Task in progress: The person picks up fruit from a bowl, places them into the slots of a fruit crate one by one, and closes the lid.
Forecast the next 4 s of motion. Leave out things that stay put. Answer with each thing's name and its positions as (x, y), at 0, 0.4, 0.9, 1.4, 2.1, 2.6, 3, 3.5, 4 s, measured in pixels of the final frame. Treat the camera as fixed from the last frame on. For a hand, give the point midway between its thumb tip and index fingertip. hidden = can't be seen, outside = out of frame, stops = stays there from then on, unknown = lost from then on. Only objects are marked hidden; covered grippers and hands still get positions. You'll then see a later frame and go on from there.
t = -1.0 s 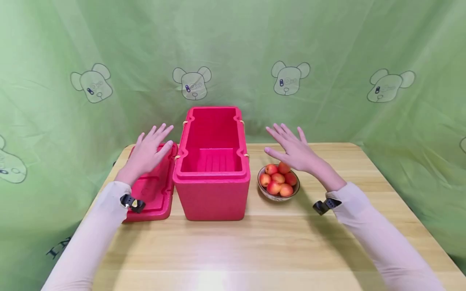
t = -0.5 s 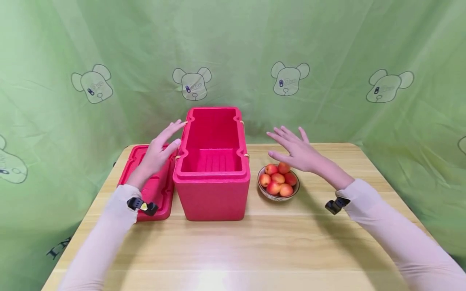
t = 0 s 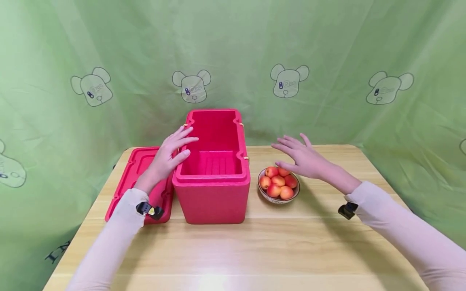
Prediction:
small orange-red fruit: (284, 171) (284, 171) (284, 171) (284, 171) (285, 168) (285, 158) (285, 149) (261, 121) (225, 95)
right hand: (285, 154) (291, 160) (292, 166) (293, 168) (294, 169) (294, 161) (294, 150) (270, 123) (236, 99)

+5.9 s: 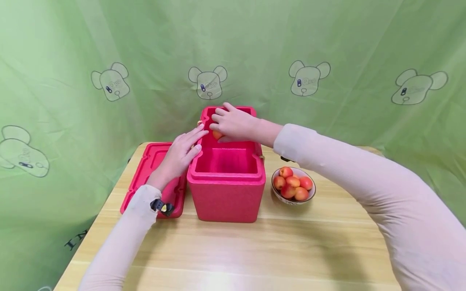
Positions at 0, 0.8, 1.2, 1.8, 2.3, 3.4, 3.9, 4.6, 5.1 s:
small orange-red fruit: (218, 133) (245, 158) stops
small red and yellow fruit: (288, 192) (288, 192) (288, 192) (288, 192) (288, 192) (288, 192) (289, 189) (291, 180) (291, 166)
right hand: (227, 137) (233, 132) (245, 128) (279, 129) (295, 151) (298, 188) (299, 190) (301, 180) (302, 167)

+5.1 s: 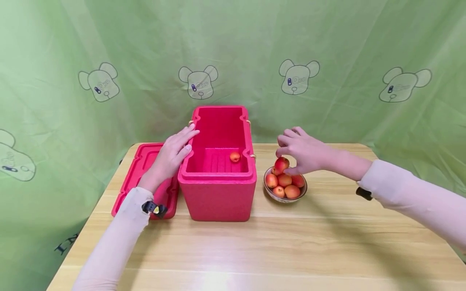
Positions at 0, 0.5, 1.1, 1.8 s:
small red and yellow fruit: (282, 164) (277, 141) (263, 118) (233, 102)
right hand: (293, 165) (288, 141) (275, 119) (244, 104)

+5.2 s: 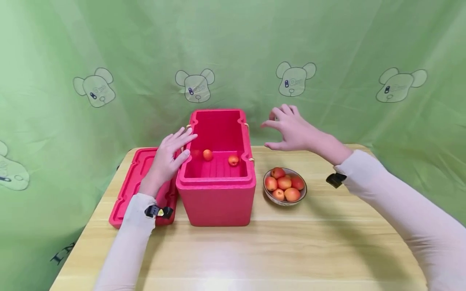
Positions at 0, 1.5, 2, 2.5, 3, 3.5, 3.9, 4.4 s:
small orange-red fruit: (271, 184) (271, 184) (270, 183) (271, 181) (275, 165) (274, 141) (273, 115) (232, 92)
right hand: (274, 137) (282, 184) (282, 185) (283, 181) (285, 167) (286, 142) (286, 117) (245, 95)

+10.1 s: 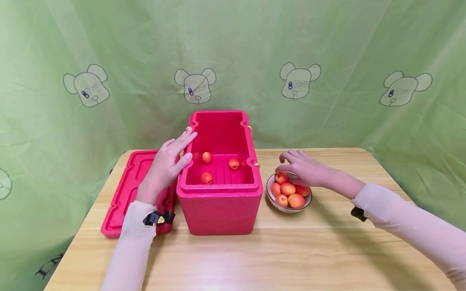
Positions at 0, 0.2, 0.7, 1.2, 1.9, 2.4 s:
small red and yellow fruit: (281, 177) (281, 177) (284, 176) (289, 170) (284, 143) (265, 110)
right hand: (292, 176) (292, 176) (294, 176) (299, 172) (296, 144) (277, 113)

